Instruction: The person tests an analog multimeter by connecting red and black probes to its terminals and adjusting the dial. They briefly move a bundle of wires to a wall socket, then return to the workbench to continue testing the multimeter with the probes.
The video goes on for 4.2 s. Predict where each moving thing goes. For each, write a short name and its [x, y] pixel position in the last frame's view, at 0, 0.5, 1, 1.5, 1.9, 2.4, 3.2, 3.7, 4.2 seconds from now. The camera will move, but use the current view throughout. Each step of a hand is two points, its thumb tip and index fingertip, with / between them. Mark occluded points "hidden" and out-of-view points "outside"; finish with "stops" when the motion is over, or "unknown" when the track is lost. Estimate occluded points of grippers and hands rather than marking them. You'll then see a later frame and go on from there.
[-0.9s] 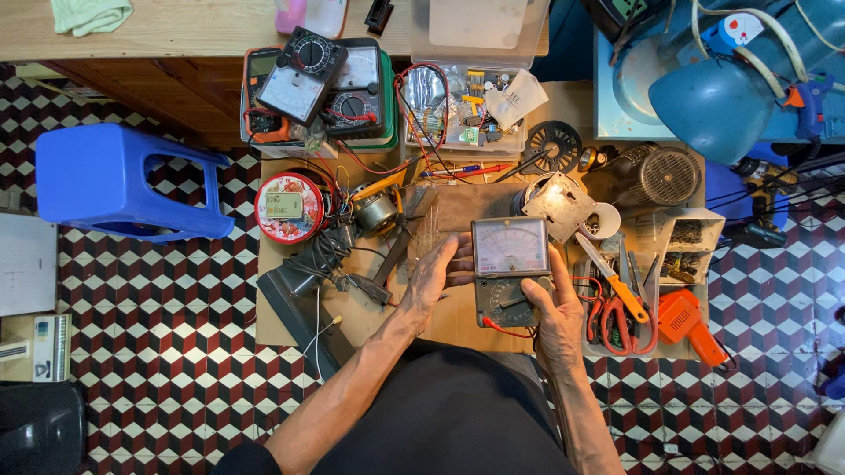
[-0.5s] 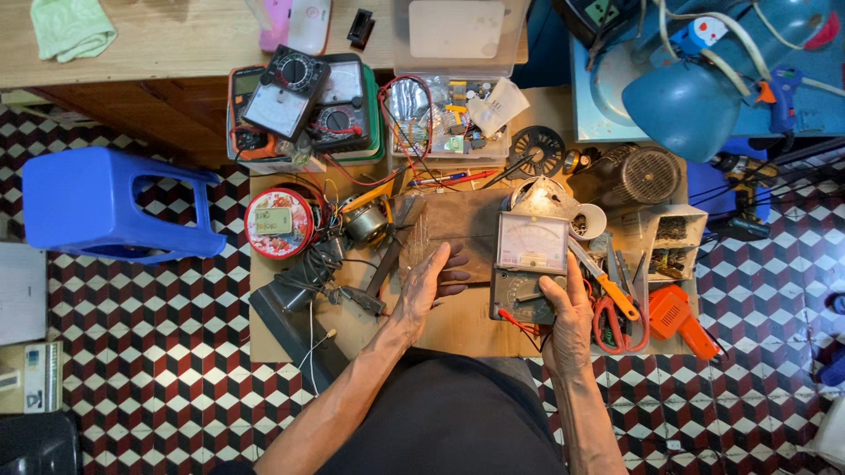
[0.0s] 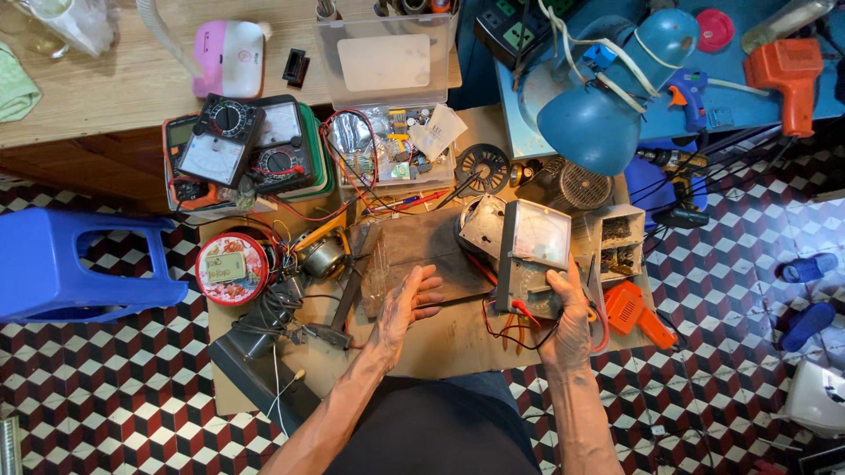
grey analog multimeter: [533, 260] [527, 260] [479, 275] [476, 286] [477, 285] [480, 288] [409, 252] [375, 235] [425, 226]
red and black probe leads: [515, 327] [514, 327] [476, 335] [472, 345] [474, 343] [476, 347] [459, 312] [462, 280] [465, 306]
left hand: [414, 273]/[431, 269] [419, 267]/[436, 264] [415, 249]/[429, 237] [425, 254]/[473, 250] [429, 259]/[470, 251] [433, 261]/[474, 258] [382, 250]/[396, 238] [361, 244]/[371, 233] [409, 247]/[412, 227]
right hand: [553, 276]/[554, 241] [545, 274]/[540, 246] [489, 289]/[505, 251] [489, 300]/[510, 260] [489, 296]/[507, 260] [493, 304]/[511, 268] [462, 349]/[467, 340] [457, 354]/[455, 354] [469, 290]/[476, 273]

